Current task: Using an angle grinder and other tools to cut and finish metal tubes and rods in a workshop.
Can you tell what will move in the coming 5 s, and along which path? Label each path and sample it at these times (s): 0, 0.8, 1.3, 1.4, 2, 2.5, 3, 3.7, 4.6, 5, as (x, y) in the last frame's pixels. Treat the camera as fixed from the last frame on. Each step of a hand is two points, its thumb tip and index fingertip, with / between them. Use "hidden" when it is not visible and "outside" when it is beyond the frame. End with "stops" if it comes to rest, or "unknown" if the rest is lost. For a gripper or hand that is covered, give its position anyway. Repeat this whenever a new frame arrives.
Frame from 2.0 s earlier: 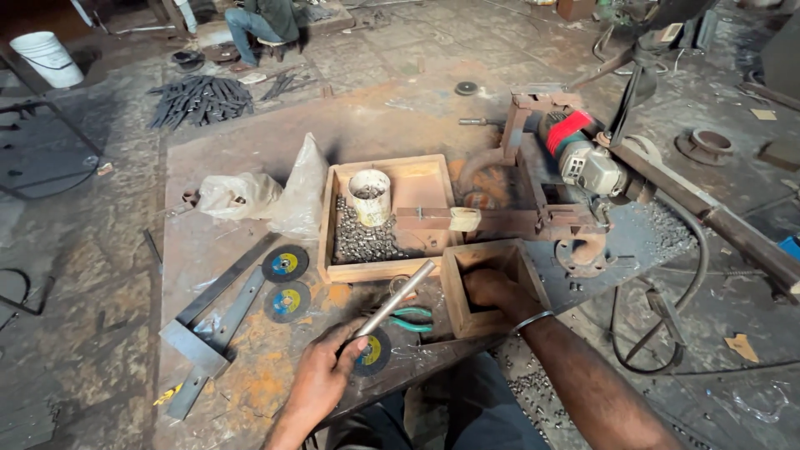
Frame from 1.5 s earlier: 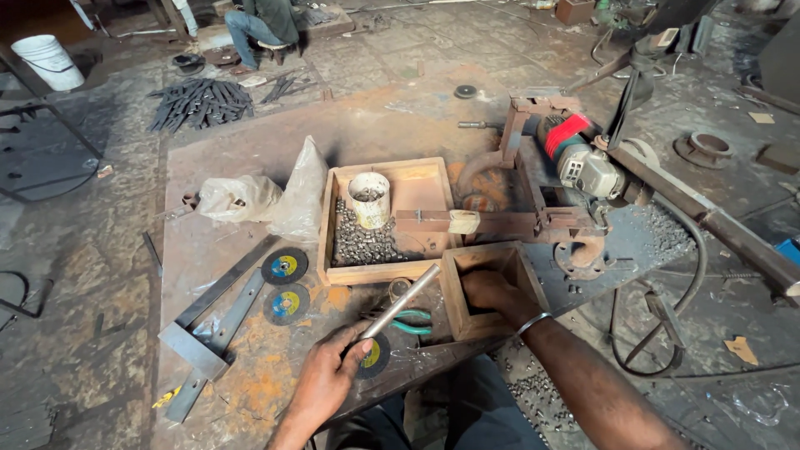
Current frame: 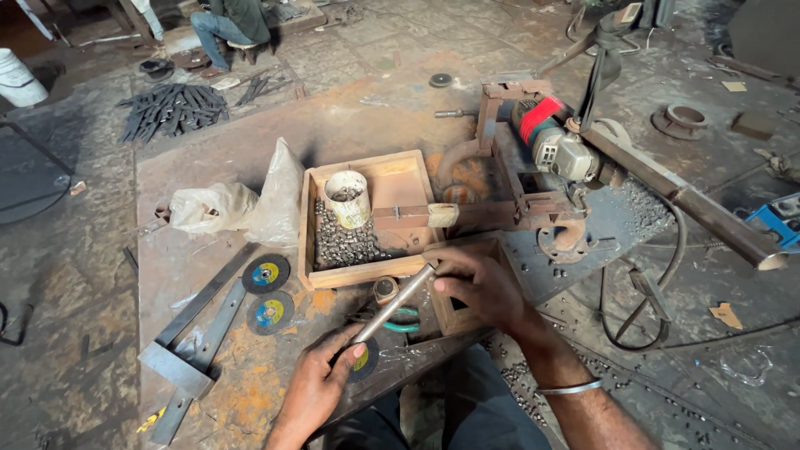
steel tube: (372, 326) (378, 328) (380, 338) (385, 333) (468, 217) (482, 203) (489, 203) stops
angle grinder with lever handle: (554, 143) (554, 143) (554, 143) (554, 143) (554, 143) (552, 152) (550, 150) (547, 159) stops
left hand: (363, 347)/(361, 330) (366, 349)/(368, 328) (372, 354)/(372, 329) (378, 347)/(380, 323) (469, 221)/(468, 210) (484, 207)/(479, 202) (486, 208)/(486, 203) (505, 206)/(480, 209) (501, 206)/(479, 208) (484, 205)/(479, 203)
right hand: (437, 287)/(428, 260) (452, 266)/(448, 264) (459, 276)/(472, 298) (464, 272)/(474, 290) (732, 227)/(782, 225) (689, 219)/(746, 206) (671, 225)/(705, 219) (643, 262)/(669, 221) (634, 271)/(668, 237) (635, 272)/(668, 261)

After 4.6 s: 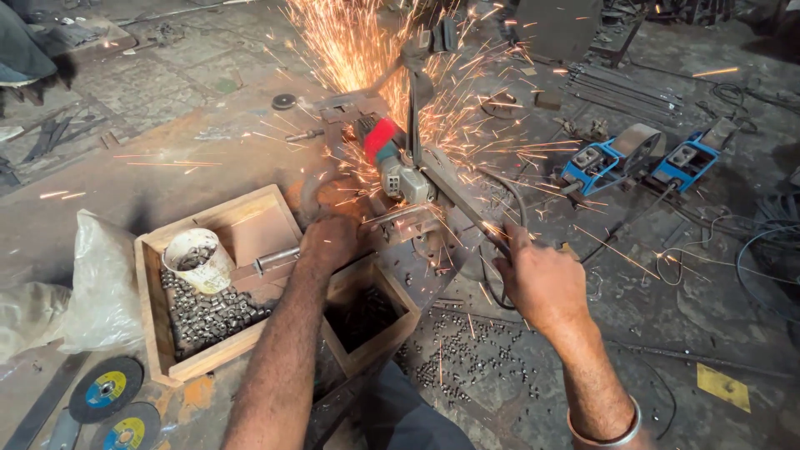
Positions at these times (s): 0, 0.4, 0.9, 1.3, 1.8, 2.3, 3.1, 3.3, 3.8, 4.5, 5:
steel tube: (362, 225) (361, 226) (360, 226) (363, 226) (364, 225) (362, 223) (362, 224) (361, 224) (355, 227) (307, 292) outside
left hand: (371, 227)/(352, 234) (356, 229)/(352, 227) (375, 224)/(355, 231) (372, 224)/(354, 230) (374, 223)/(357, 228) (375, 223)/(359, 228) (375, 224)/(359, 228) (376, 224)/(361, 227) (364, 233)/(352, 223) (305, 304)/(295, 293) outside
right hand: (497, 264)/(513, 225) (498, 263)/(519, 245) (496, 263)/(520, 249) (496, 262)/(517, 247) (496, 265)/(516, 249) (499, 263)/(515, 247) (495, 266)/(517, 254) (496, 263)/(519, 245) (574, 286)/(605, 272) (452, 370)/(459, 355) (288, 395)/(272, 372)

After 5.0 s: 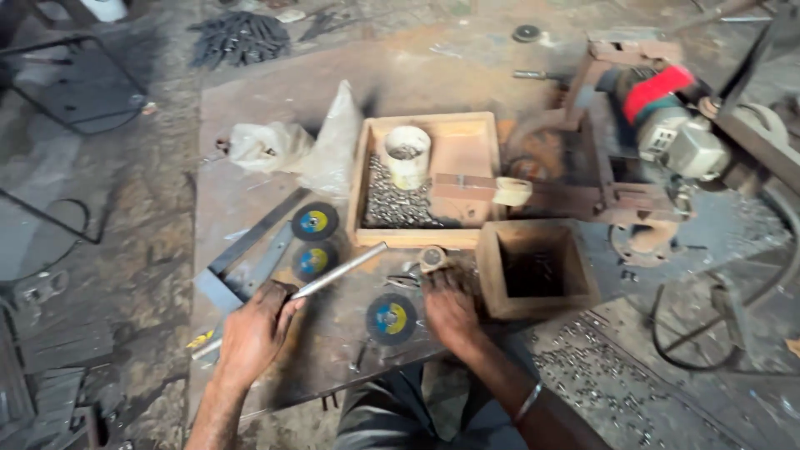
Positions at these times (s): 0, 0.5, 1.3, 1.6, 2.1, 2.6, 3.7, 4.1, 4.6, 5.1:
steel tube: (298, 295) (296, 285) (316, 240) (316, 244) (313, 253) (306, 259) (460, 287) (498, 293) (615, 259) (497, 287)
green-handled pliers: (410, 280) (421, 271) (419, 247) (421, 252) (422, 257) (420, 248) hidden hidden (426, 280) (426, 280)
left hand: (301, 302)/(291, 296) (302, 290)/(292, 281) (323, 245)/(308, 240) (322, 251)/(310, 241) (320, 261)/(306, 253) (311, 266)/(296, 263) (448, 303)/(450, 296) (507, 286)/(514, 281) (631, 246)/(631, 251) (505, 299)/(512, 270)
right hand: (431, 297)/(428, 273) (417, 277)/(413, 278) (422, 286)/(407, 262) (426, 290)/(409, 266) (426, 290)/(411, 271) (418, 271)/(407, 270) (423, 313)/(423, 308) (427, 344)/(433, 327) (457, 389)/(460, 377) (496, 360)/(497, 343)

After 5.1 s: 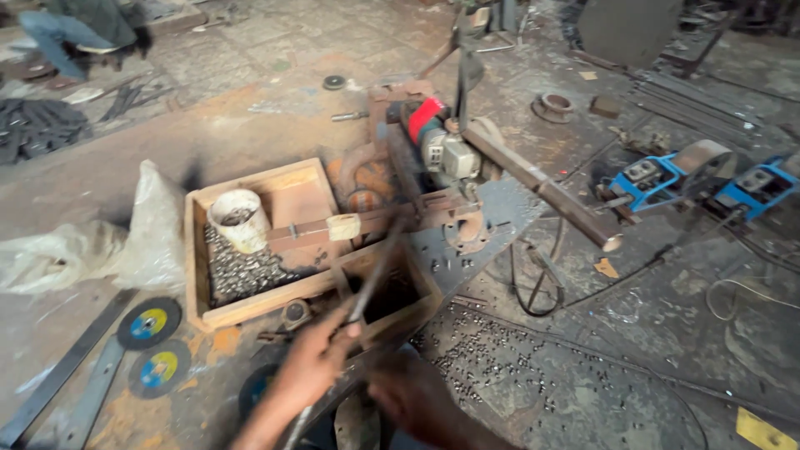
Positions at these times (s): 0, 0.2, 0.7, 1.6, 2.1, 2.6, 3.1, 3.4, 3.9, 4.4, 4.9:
steel tube: (350, 325) (293, 336) (283, 357) (275, 363) (274, 371) (290, 365) (302, 369) (314, 360) (291, 389) (331, 359) (306, 367)
left hand: (358, 333)/(360, 302) (290, 364)/(290, 329) (277, 373)/(278, 356) (274, 378)/(276, 363) (274, 383)/(274, 368) (278, 384)/(280, 375) (283, 393)/(285, 375) (282, 401)/(285, 384) (282, 417)/(286, 393) (305, 406)/(311, 387) (305, 380)/(305, 356)
right hand: (375, 393)/(372, 376) (378, 300)/(377, 287) (383, 286)/(374, 287) (375, 285)/(377, 289) (373, 291)/(366, 285) (360, 277)/(353, 268) (372, 280)/(368, 272) (383, 270)/(382, 266) unknown

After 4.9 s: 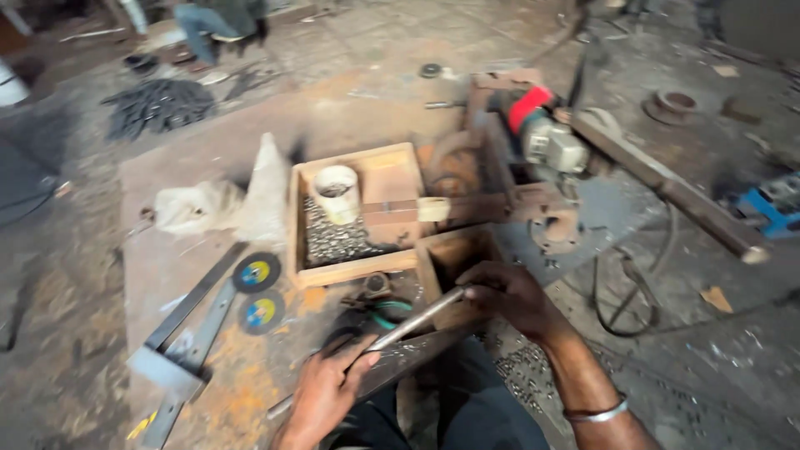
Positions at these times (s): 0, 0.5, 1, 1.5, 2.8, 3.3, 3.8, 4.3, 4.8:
steel tube: (376, 346) (383, 289) (435, 203) (443, 204) (476, 181) (440, 212) (442, 208) stops
angle grinder with lever handle: (548, 136) (548, 136) (548, 136) (522, 132) hidden (502, 158) (501, 152) (496, 156) (493, 154)
left hand: (374, 359)/(375, 336) (375, 301)/(370, 288) (436, 208)/(432, 198) (442, 208)/(440, 204) (456, 218)/(445, 221) (451, 213)/(428, 216) (454, 210)/(436, 210) stops
right hand: (467, 290)/(463, 287) (496, 278)/(502, 275) (689, 209)/(725, 211) (608, 214)/(654, 190) (543, 226)/(558, 174) (572, 269)/(564, 240) (600, 256)/(572, 230) (588, 267)/(563, 240) (589, 276)/(560, 243)

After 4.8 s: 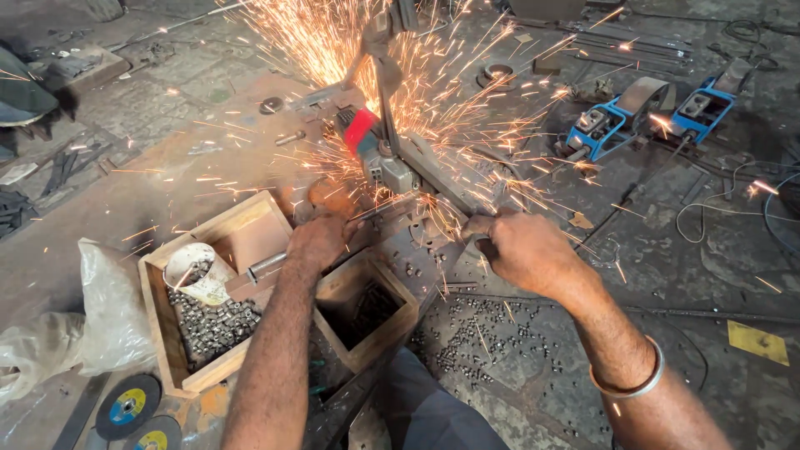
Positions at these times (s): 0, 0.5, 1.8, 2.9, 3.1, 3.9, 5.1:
steel tube: (350, 222) (349, 224) (350, 226) (352, 224) (355, 224) (341, 246) outside
green-handled pliers: (316, 375) (316, 375) (316, 375) (316, 375) (316, 375) (316, 375) (275, 399)
left hand: (359, 224)/(347, 222) (361, 224)/(343, 225) (360, 223)/(346, 221) (363, 225)/(347, 229) (362, 225)/(344, 231) (342, 257)/(333, 247) outside
right hand: (500, 255)/(466, 231) (496, 255)/(466, 234) (491, 258)/(465, 238) (486, 225)/(469, 206) (509, 174)/(513, 140) (506, 372)/(517, 351) (310, 410)/(300, 378)

